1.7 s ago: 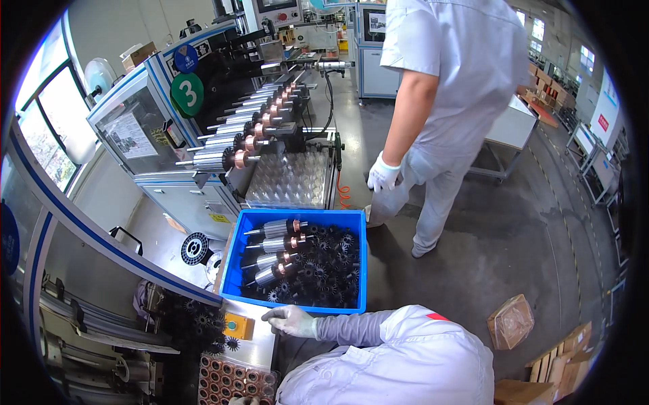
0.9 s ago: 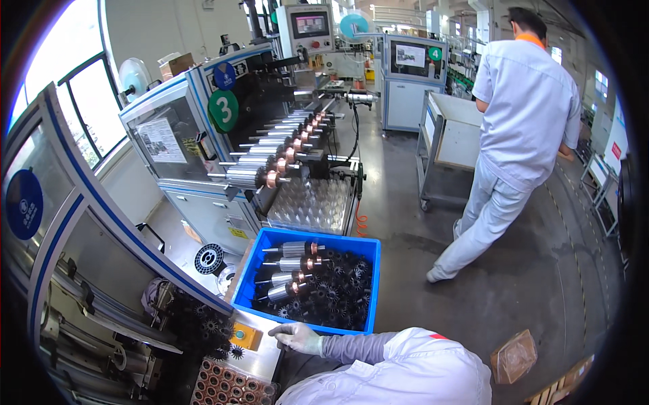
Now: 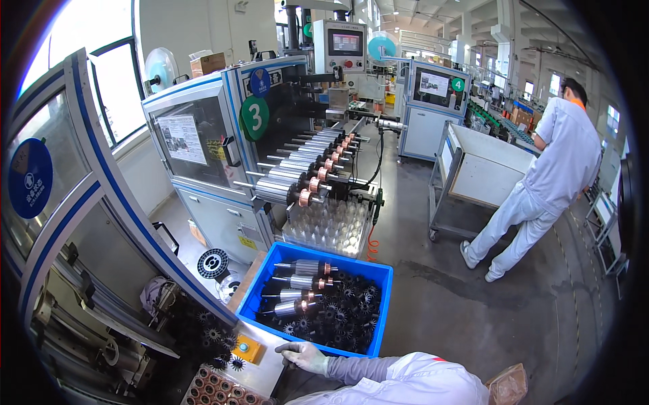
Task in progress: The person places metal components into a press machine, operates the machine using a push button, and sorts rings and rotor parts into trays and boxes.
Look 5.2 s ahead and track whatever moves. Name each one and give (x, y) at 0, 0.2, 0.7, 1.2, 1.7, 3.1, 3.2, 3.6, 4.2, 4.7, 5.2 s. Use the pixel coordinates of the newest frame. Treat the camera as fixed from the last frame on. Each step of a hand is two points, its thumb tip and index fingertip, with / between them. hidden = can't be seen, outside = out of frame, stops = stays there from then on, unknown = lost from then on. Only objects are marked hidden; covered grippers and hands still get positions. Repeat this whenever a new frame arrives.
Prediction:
left hand: outside outside outside outside outside (252, 389)/(247, 386) (253, 390)/(250, 385) (250, 389)/(250, 386) stops
right hand: (282, 353)/(275, 352) (280, 351)/(273, 350) (283, 355)/(281, 352) (260, 369)/(255, 368) (267, 372)/(260, 371) (250, 380)/(250, 382) stops

